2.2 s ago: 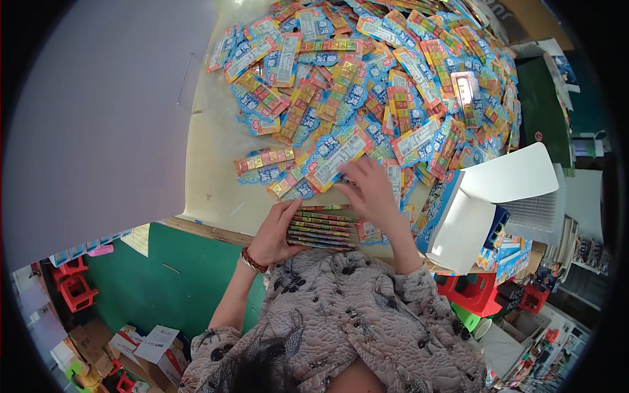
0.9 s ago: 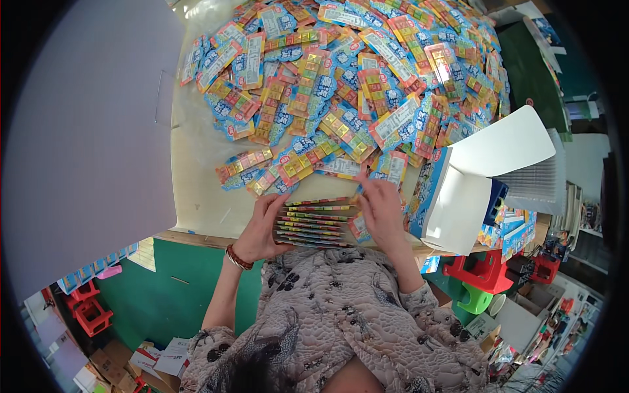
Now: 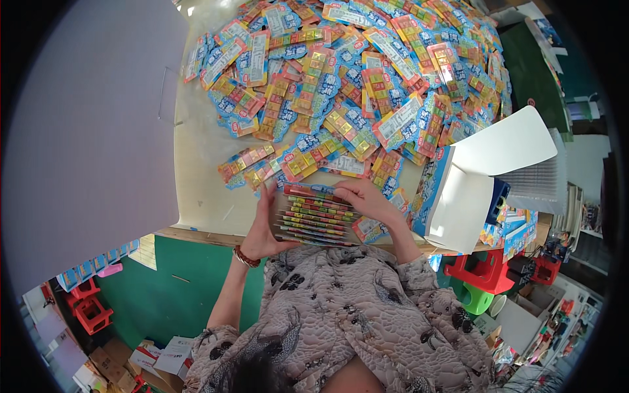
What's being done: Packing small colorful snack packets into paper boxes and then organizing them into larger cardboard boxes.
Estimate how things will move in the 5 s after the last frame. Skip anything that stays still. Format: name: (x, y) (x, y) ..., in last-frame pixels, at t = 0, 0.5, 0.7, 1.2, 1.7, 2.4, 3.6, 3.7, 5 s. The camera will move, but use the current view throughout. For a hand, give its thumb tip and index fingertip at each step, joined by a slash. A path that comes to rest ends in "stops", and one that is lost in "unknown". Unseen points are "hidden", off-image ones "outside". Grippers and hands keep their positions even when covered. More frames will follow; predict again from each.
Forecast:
stack of colorful snack packets: (314, 216) (317, 214) (313, 216) (310, 216) (312, 219) (310, 215) (324, 203) (322, 200) (295, 198)
clear plastic tray: hidden hidden hidden hidden hidden hidden (566, 199) (566, 199) (554, 174)
left hand: (303, 240)/(265, 180) (307, 244)/(281, 184) (306, 243)/(273, 189) (303, 244)/(279, 185) (303, 249)/(269, 185) (299, 244)/(280, 196) (321, 240)/(287, 184) (316, 235)/(281, 181) (294, 231)/(259, 185)
right hand: (336, 194)/(331, 194) (356, 216)/(355, 181) (353, 216)/(351, 182) (349, 211)/(346, 188) (347, 210)/(346, 188) (345, 203)/(344, 181) (555, 213)/(561, 208) (555, 213)/(560, 208) (562, 165)/(562, 164)

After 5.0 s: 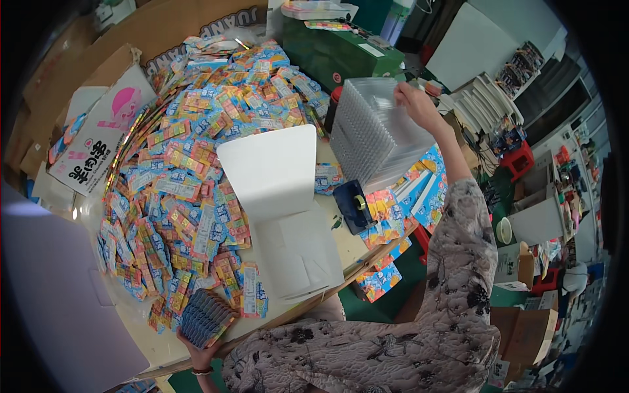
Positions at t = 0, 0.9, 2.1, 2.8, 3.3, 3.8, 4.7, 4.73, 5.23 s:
stack of colorful snack packets: (207, 318) (210, 316) (210, 316) (209, 322) (309, 261) (310, 260) (307, 271) stops
clear plastic tray: (391, 116) (290, 236) (302, 255) (302, 255) hidden hidden hidden hidden hidden
left hand: (218, 341)/(181, 322) (224, 340)/(182, 321) (224, 339)/(183, 321) (226, 341)/(185, 321) (299, 286)/(280, 240) (300, 279)/(285, 243) (292, 295)/(284, 253) (291, 295)/(286, 252) (290, 289)/(294, 240)
right hand: (399, 94)/(400, 93) (298, 199)/(293, 197) (305, 266)/(294, 259) (239, 320)/(198, 293) (334, 285)/(329, 228) (333, 272)/(326, 238) (321, 283)/(319, 281) (321, 283)/(319, 282) (325, 280)/(324, 278)

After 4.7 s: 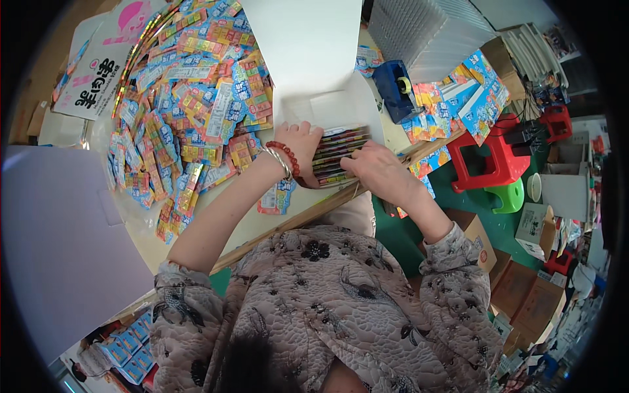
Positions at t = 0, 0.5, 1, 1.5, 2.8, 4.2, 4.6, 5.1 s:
stack of colorful snack packets: (339, 154) (335, 154) (339, 153) (352, 154) (332, 150) stops
stack of colorful snack packets: hidden hidden hidden hidden (206, 202) (213, 220) (196, 220) (219, 226)
left hand: (318, 187)/(314, 137) (316, 179)/(324, 124) (320, 181)/(329, 118) (338, 191)/(345, 126) (212, 222)/(184, 218) (203, 239)/(207, 236) (198, 229)/(188, 227) (217, 244)/(202, 230)
right hand: (354, 173)/(352, 170) (360, 169)/(359, 166) (369, 170)/(361, 166) (370, 121)/(390, 99) (230, 193)/(199, 178) (221, 191)/(223, 186) (200, 222)/(185, 202) (181, 155)/(190, 138)

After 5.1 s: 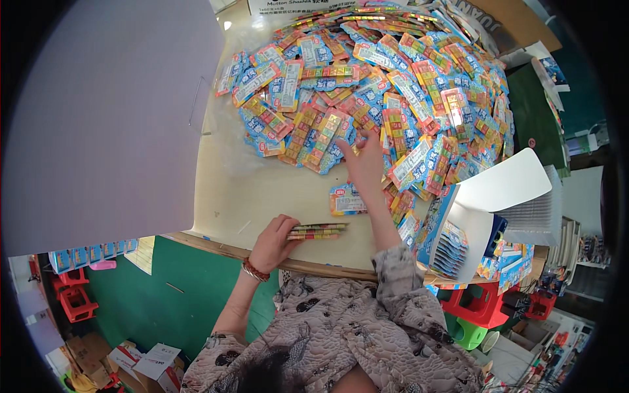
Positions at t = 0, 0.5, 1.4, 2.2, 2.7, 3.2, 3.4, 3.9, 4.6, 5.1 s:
stack of colorful snack packets: (317, 232) (304, 217) (293, 225) (292, 197) (291, 212) (309, 227) (310, 232) (318, 228) (308, 237) (311, 229)
colorful snack packet: (330, 140) (298, 191) hidden hidden hidden hidden hidden hidden hidden hidden
colorful snack packet: (303, 136) (303, 136) (307, 174) hidden hidden hidden hidden hidden hidden hidden
left hand: (299, 244)/(298, 222) (290, 233)/(277, 203) (283, 233)/(274, 213) (284, 228)/(273, 197) (281, 237)/(263, 206) (291, 242)/(279, 206) (302, 249)/(291, 220) (308, 243)/(303, 214) (297, 246)/(284, 213) (303, 248)/(289, 211)
right hand: (337, 145)/(353, 139) (315, 187)/(315, 180) (300, 151)/(304, 139) (329, 129)/(335, 121) (360, 154)/(365, 144) (363, 177)/(362, 152) (350, 194)/(348, 168) (334, 164)/(329, 137) (316, 227)/(304, 228) (329, 208)/(332, 201)

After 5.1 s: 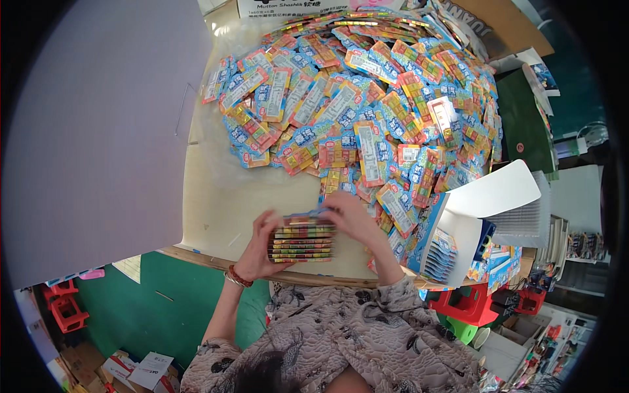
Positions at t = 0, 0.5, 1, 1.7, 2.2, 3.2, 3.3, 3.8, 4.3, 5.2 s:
colorful snack packet: (397, 207) (391, 208) (352, 243) (357, 203) hidden hidden hidden hidden hidden hidden
left hand: (294, 259)/(280, 223) (290, 263)/(285, 226) (289, 269)/(286, 232) (288, 269)/(283, 232) (288, 270)/(271, 217) (290, 269)/(271, 215) (291, 270)/(268, 213) (289, 273)/(260, 216) (287, 271)/(268, 219) (288, 275)/(260, 217)
right hand: (320, 218)/(323, 212) (395, 174)/(368, 150) (361, 202)/(368, 183) (371, 225)/(379, 218) (358, 222)/(359, 207) (330, 228)/(325, 222) (333, 229)/(324, 217) (333, 253)/(330, 212) (338, 236)/(326, 215) (329, 237)/(325, 219)

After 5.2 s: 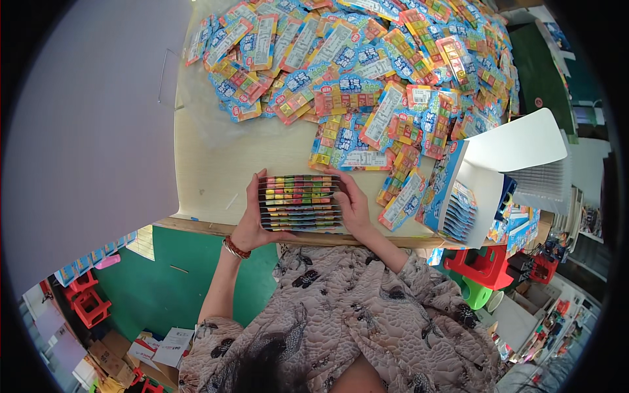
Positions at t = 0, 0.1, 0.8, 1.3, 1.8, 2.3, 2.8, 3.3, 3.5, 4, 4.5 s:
stack of colorful snack packets: (301, 202) (301, 202) (299, 203) (296, 204) (354, 219) (486, 184) (474, 179) (472, 177) (472, 173) (479, 177) (473, 176)
left hand: (293, 235)/(256, 173) (291, 234)/(257, 172) (291, 232)/(263, 173) (289, 230)/(267, 181) (330, 238)/(323, 181) (470, 192)/(495, 155) (458, 189)/(484, 151) (454, 196)/(478, 148) (458, 184)/(485, 145) (454, 180)/(492, 159) (450, 181)/(498, 168)
right hand: (336, 190)/(331, 170) (337, 190)/(332, 170) (334, 191)/(331, 170) (327, 226)/(334, 167) (376, 250)/(395, 186) (473, 212)/(514, 179) (465, 201)/(501, 167) (468, 198)/(493, 165) (469, 193)/(491, 158) (476, 212)/(482, 195) (463, 208)/(461, 202)

